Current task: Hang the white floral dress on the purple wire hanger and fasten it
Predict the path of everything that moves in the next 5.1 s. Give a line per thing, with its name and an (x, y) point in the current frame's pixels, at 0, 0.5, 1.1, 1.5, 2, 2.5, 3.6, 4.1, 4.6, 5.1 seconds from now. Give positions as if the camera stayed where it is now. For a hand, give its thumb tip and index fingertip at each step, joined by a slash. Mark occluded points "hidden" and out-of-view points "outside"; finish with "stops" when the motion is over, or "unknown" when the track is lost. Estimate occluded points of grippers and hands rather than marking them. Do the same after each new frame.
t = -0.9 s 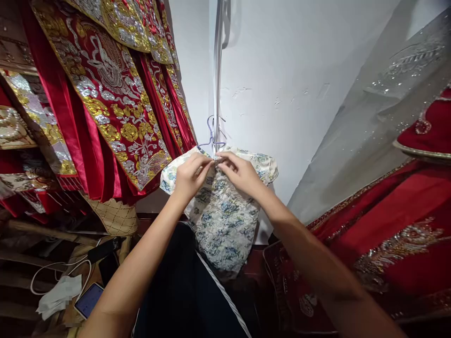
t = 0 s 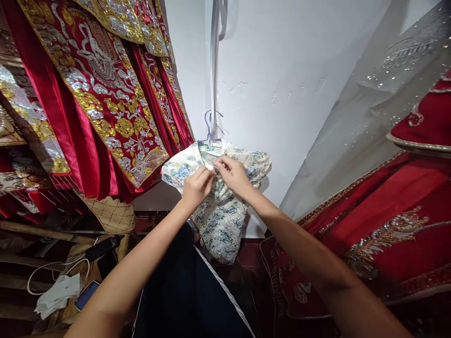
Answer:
white floral dress: (220, 205) (222, 201) (222, 201) (230, 197) (231, 201) (224, 197) (213, 238) (214, 222) (202, 206) (207, 201)
purple wire hanger: (211, 139) (211, 139) (211, 139) (211, 139) (211, 139) (211, 139) (211, 139) (211, 139) (211, 139) (214, 148)
left hand: (214, 176)/(215, 177) (214, 169)/(215, 167) (214, 171)/(214, 172) (225, 196)/(223, 197) (223, 184)/(224, 173) (199, 164)/(197, 171) (206, 204)/(209, 182) (195, 219)/(179, 226) (170, 194)/(175, 196) (181, 155)/(191, 149)
right hand: (216, 164)/(218, 171) (217, 155)/(220, 164) (215, 155)/(219, 163) (249, 129)/(246, 143) (305, 142)/(307, 159) (278, 172)/(278, 165) (202, 194)/(198, 200) (232, 176)/(214, 164) (236, 178)/(226, 173) (235, 181)/(223, 171)

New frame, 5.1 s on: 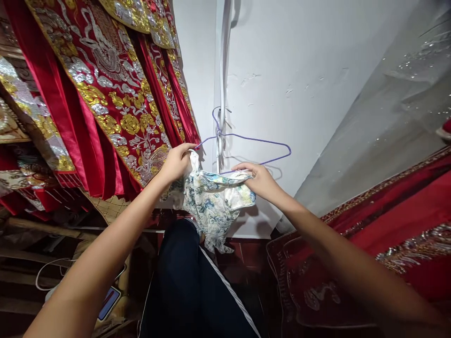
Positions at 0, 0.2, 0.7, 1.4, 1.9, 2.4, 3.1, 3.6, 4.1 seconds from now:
white floral dress: (215, 202) (228, 197) (241, 200) (230, 198) (217, 255) (211, 199) (216, 203) (218, 205) (226, 200)
purple wire hanger: (229, 146) (229, 140) (226, 135) (217, 129) (180, 180) (250, 130) (227, 144) stops
left hand: (188, 154)/(198, 146) (188, 154)/(197, 149) (184, 152)/(186, 155) (180, 152)/(181, 158) (196, 161)/(203, 169) unknown
right hand: (246, 181)/(233, 171) (271, 162)/(273, 144) (280, 153)/(271, 159) (299, 142)/(271, 146) (221, 205)/(217, 175) (253, 176)/(266, 150) (243, 210)/(241, 202) (235, 214)/(237, 232) (222, 233)/(221, 248)

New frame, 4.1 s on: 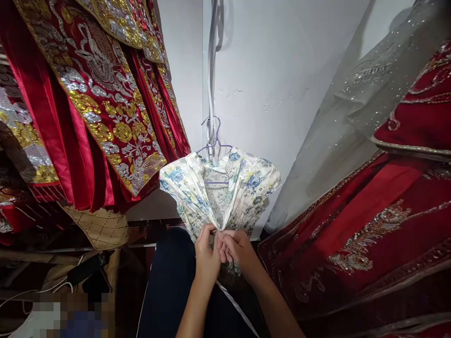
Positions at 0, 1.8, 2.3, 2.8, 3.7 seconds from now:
white floral dress: (220, 202) (227, 199) (228, 251) (226, 237) (212, 219)
left hand: (219, 233)/(221, 233) (183, 212)/(184, 219) (221, 225)/(223, 226) (213, 213)/(210, 188) (179, 212)/(173, 222)
right hand: (218, 234)/(218, 249) (232, 213)/(229, 222) (232, 217)/(218, 223) (209, 200)/(204, 203) (236, 186)/(226, 182)

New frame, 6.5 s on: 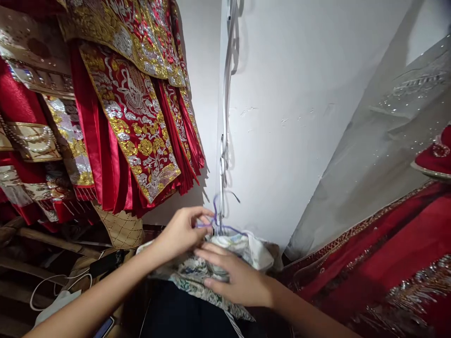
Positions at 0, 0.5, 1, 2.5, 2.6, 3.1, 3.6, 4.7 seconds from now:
white floral dress: (211, 272) (218, 237) (230, 223) (223, 216) (223, 217) (226, 216) (235, 222) (238, 218)
purple wire hanger: (217, 225) (189, 179) hidden (222, 167) stops
left hand: (213, 227)/(216, 219) (181, 176)/(182, 176) (207, 215)/(197, 201) (226, 252)/(224, 259) (225, 252)/(224, 261) (223, 243)/(222, 257) (220, 168)/(219, 174) (229, 229)/(227, 234)
right hand: (209, 283)/(191, 255) (256, 199)/(249, 201) unknown

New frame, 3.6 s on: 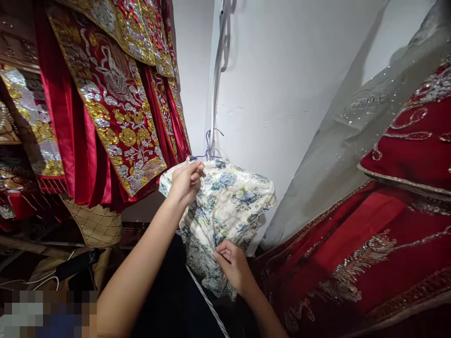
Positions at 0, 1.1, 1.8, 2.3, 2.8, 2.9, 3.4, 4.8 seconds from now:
white floral dress: (218, 216) (221, 212) (221, 238) (196, 248) (201, 268) (202, 265) (196, 236) (217, 215)
purple wire hanger: (209, 155) (209, 155) (209, 155) (209, 155) (209, 155) (209, 155) (209, 155) (220, 156)
left hand: (206, 164)/(205, 169) (212, 223)/(210, 228) (180, 187)/(180, 189) (189, 228)/(197, 224) (207, 237)/(215, 213) (202, 234)/(206, 235) (183, 241)/(176, 257) (176, 173)/(180, 172)
right hand: (216, 254)/(219, 257) (254, 159)/(251, 164) (254, 206)/(260, 216) (203, 211)/(197, 227) (202, 247)/(189, 240) (211, 250)/(188, 238) (216, 185)/(212, 177) (268, 183)/(269, 165)

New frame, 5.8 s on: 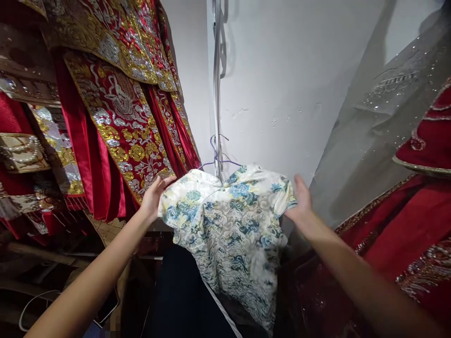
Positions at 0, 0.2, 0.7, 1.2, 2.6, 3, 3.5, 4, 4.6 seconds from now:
white floral dress: (229, 233) (231, 227) (212, 289) (215, 227) (212, 222) (216, 217) (219, 220) (227, 217) (212, 213)
purple wire hanger: (218, 161) (212, 154) (170, 204) (224, 167) (218, 166) stops
left hand: (166, 175)/(180, 180) (178, 175)/(184, 177) (187, 178)/(201, 193) (167, 203)/(186, 207) (189, 253)/(197, 247) (205, 266)/(200, 254) (229, 275)/(228, 285) (217, 215)/(216, 197) unknown
right hand: (287, 171)/(260, 180) (295, 152)/(262, 161) (218, 231)/(213, 194) (253, 199)/(258, 173) (219, 251)/(223, 261) (215, 262)/(220, 276) (230, 211)/(228, 219) (229, 189)/(226, 196) (229, 214)/(229, 222)

